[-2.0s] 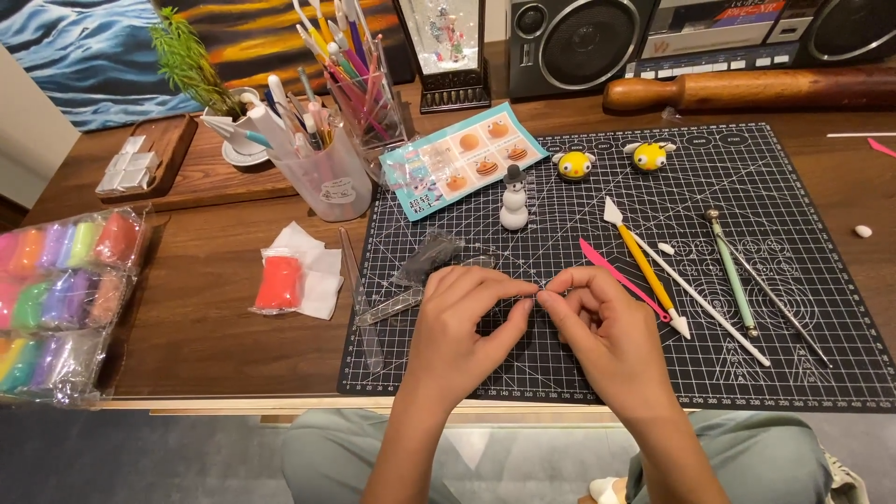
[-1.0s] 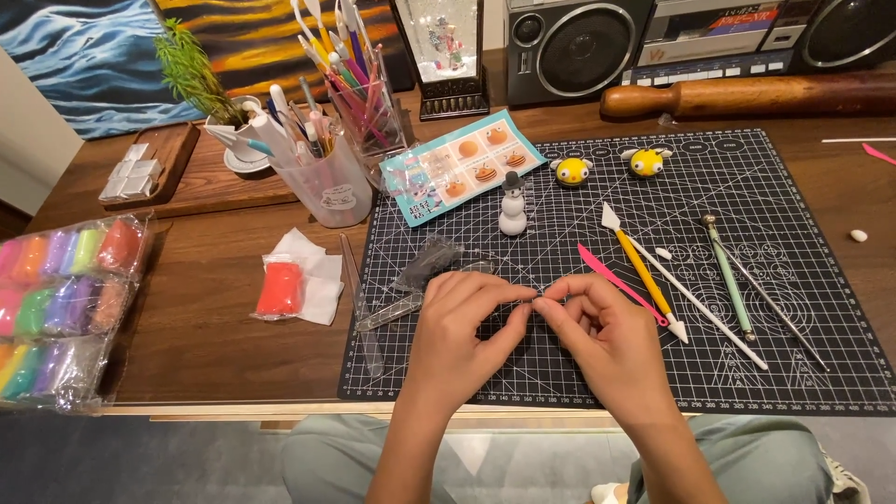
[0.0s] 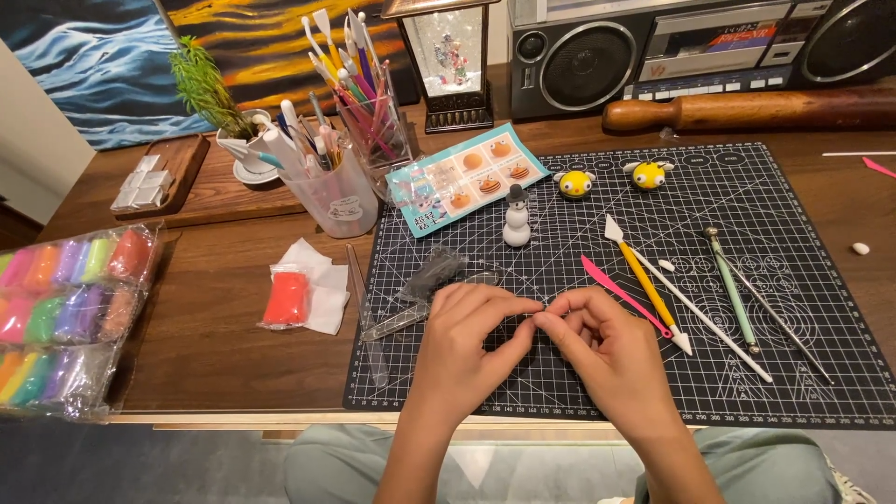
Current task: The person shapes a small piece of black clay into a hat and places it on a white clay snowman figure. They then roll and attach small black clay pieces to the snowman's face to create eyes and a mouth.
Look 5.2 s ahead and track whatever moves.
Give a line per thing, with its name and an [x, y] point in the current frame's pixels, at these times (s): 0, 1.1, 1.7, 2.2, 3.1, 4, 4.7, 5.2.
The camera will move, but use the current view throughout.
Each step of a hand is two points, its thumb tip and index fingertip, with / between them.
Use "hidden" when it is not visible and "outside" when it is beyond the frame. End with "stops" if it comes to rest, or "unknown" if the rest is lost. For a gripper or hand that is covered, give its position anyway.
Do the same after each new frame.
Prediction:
black clay in plastic wrapper: [434, 273] [434, 273] [434, 273] [434, 273] [434, 273] [434, 273] [446, 267] [482, 287]
tiny piece of black clay: [543, 308] [544, 309] [546, 322] [545, 325] [543, 329] hidden hidden hidden
left hand: [534, 321]/[537, 311] [535, 323]/[538, 309] [543, 334]/[540, 324] [534, 328]/[538, 329] [532, 325]/[532, 323] [503, 303]/[507, 296] [439, 294]/[436, 257] [478, 297]/[484, 272]
right hand: [541, 320]/[547, 322] [539, 323]/[547, 324] [539, 335]/[548, 335] [536, 344]/[540, 325] [551, 343]/[551, 324] [547, 335]/[541, 326] [532, 337]/[530, 327] [555, 303]/[551, 298]

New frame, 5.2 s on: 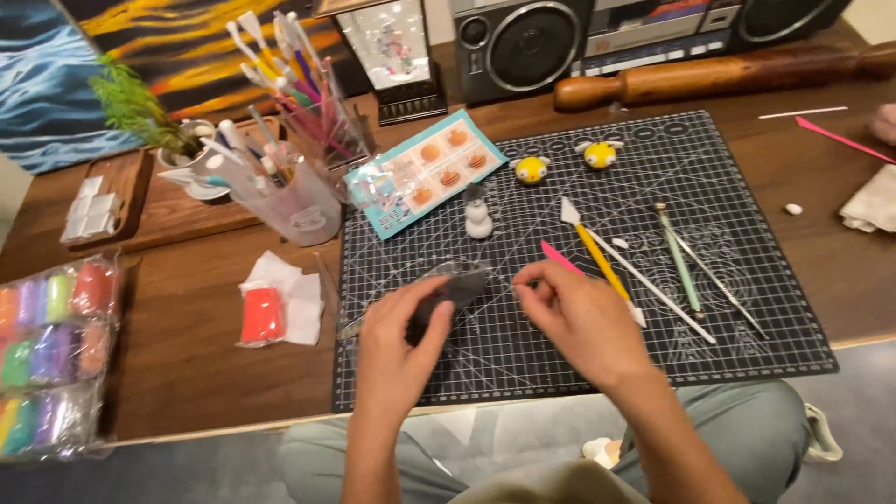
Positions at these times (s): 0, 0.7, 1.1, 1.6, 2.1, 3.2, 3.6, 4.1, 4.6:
black clay in plastic wrapper: [448, 297] [438, 310] [433, 320] [426, 339] [412, 275] [393, 272] stops
left hand: [445, 307]/[449, 280] [450, 320]/[447, 292] [449, 323]/[446, 299] [447, 321]/[439, 323] [410, 295]/[407, 281] [501, 369]/[504, 361] [503, 370]/[505, 364] [470, 338]/[481, 336] [493, 325]/[488, 323]
right hand: [520, 297]/[516, 292] [474, 300]/[471, 289] [467, 310]/[464, 306] [457, 323]/[455, 326] [562, 282]/[548, 305] [524, 377]/[520, 367] [523, 373]/[520, 372] [554, 334]/[548, 352] [552, 330]/[552, 329]

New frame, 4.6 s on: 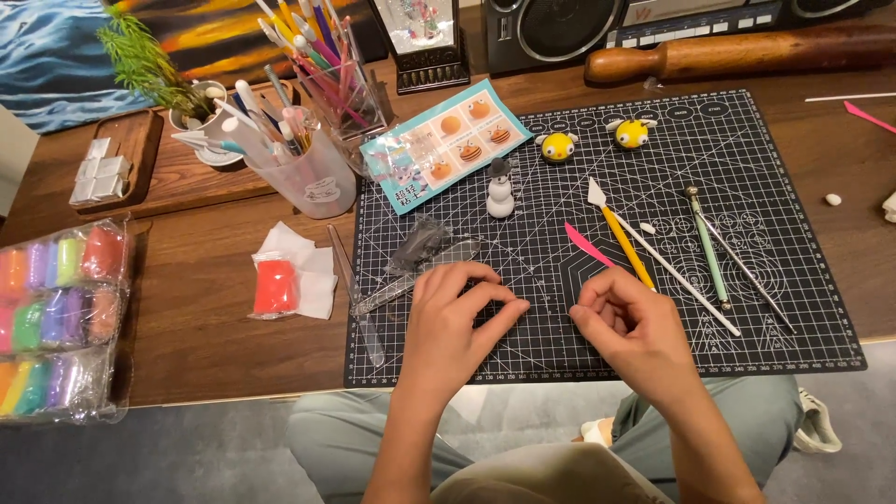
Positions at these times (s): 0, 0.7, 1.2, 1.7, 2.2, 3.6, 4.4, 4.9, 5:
left hand: [519, 304]/[513, 301] [514, 297]/[518, 287] [523, 321]/[535, 317] [518, 344]/[518, 341] [524, 339]/[524, 335] [510, 335]/[509, 336] [519, 335]/[518, 333] stops
right hand: [577, 312]/[578, 311] [558, 310]/[556, 300] [544, 325]/[539, 313] [530, 358]/[519, 341] [539, 342]/[534, 337] [568, 320]/[568, 336] [538, 337]/[536, 335] [537, 338]/[534, 340] [533, 341]/[529, 339]

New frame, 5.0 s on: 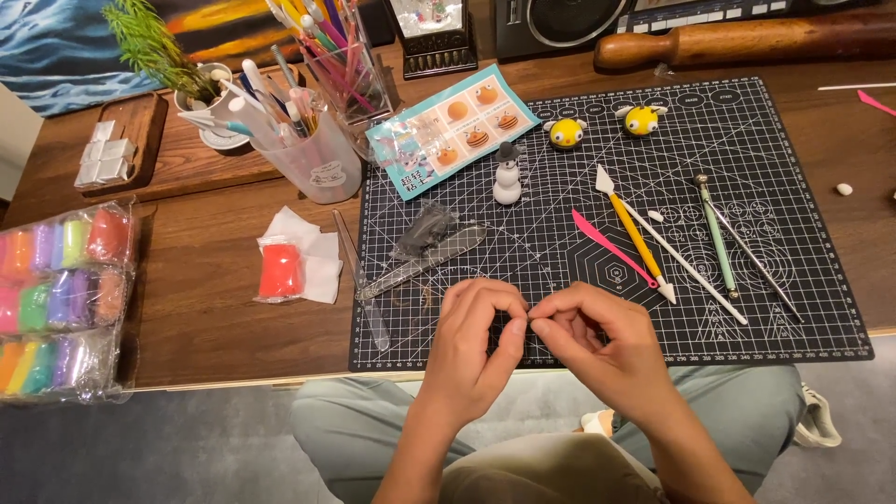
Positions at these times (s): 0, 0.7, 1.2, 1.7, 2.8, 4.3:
tiny piece of black clay: [529, 316] [533, 284] [535, 264] [528, 285] hidden hidden
left hand: [517, 320]/[520, 323] [493, 301]/[502, 321] [502, 273]/[508, 270] [517, 279]/[508, 278] [479, 260]/[489, 272] [513, 281]/[517, 275]
right hand: [537, 325]/[534, 323] [595, 291]/[591, 319] [547, 279]/[540, 265] [535, 288]/[545, 285] [555, 271]/[556, 270] [536, 310]/[528, 300]

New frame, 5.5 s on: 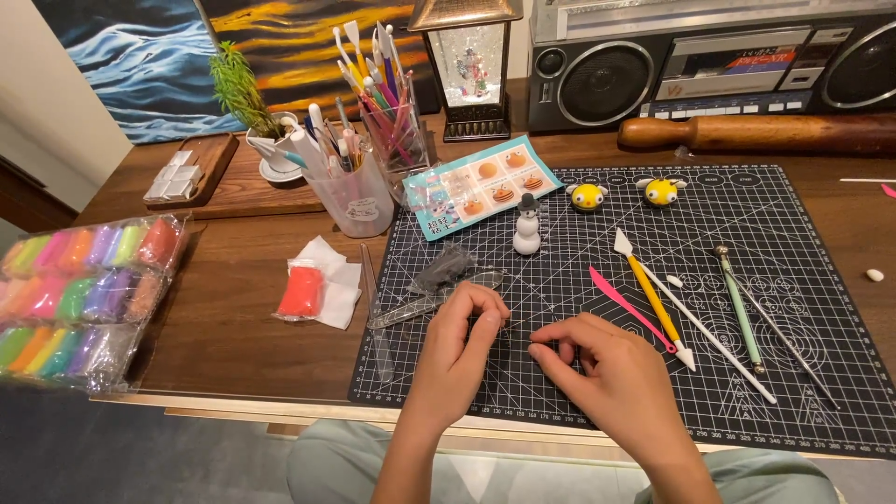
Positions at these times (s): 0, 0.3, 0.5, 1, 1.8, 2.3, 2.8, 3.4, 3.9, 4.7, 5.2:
tiny piece of black clay: hidden hidden hidden [534, 326] hidden hidden hidden hidden hidden [536, 230] [536, 226]
left hand: [493, 308]/[502, 325] [508, 316]/[511, 320] [511, 317]/[515, 320] [518, 332]/[526, 325] [532, 354]/[533, 345] [532, 351]/[537, 341] [507, 274]/[490, 174] [517, 258]/[513, 181] [411, 156]/[453, 160] [496, 231]/[502, 176] [501, 233]/[505, 180]
right hand: [538, 352]/[532, 349] [537, 351]/[531, 346] [540, 351]/[532, 343] [542, 345]/[543, 329] [545, 350]/[536, 344] [548, 343]/[545, 347] [613, 304]/[613, 295] [617, 301]/[614, 291] [611, 299]/[610, 293] [544, 234]/[543, 226] [546, 230]/[547, 221]

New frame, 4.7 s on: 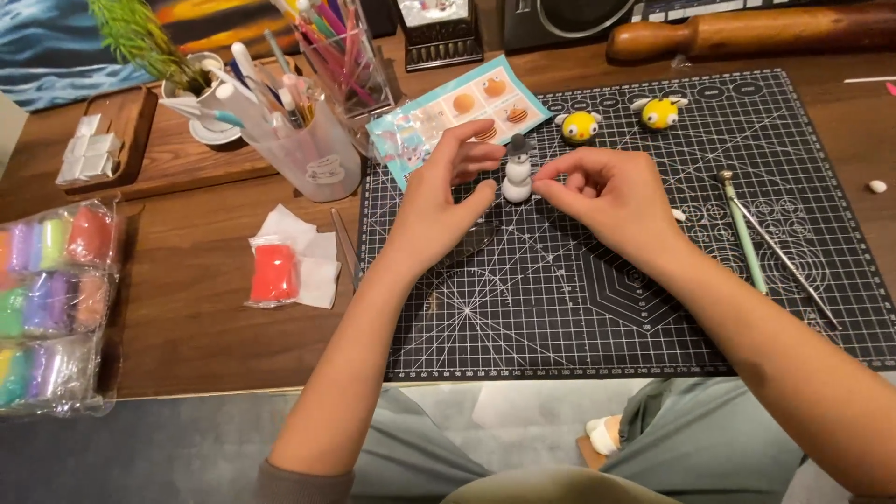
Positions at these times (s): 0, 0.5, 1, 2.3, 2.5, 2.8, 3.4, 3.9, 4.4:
white clay snowman with black hat: [517, 171] [517, 171] [517, 173] [548, 205] [570, 255] [576, 272] [571, 303] [575, 297] [580, 295]
tiny piece of black clay: [532, 183] [531, 178] hidden hidden hidden [612, 284] [651, 297] [616, 309] hidden
left hand: [488, 189]/[490, 123] [494, 192]/[494, 129] [525, 223]/[511, 126] [561, 283]/[526, 187] [587, 335]/[540, 230] [600, 351]/[557, 258] [592, 378]/[557, 295] [589, 369]/[553, 287] [589, 364]/[554, 288]
right hand: [542, 187]/[540, 178] [544, 181]/[544, 171] [564, 167]/[563, 156] [644, 238]/[653, 233] [642, 271]/[654, 261] [628, 283]/[636, 271] [658, 302]/[670, 293] [625, 313]/[634, 301] [612, 307]/[619, 299]

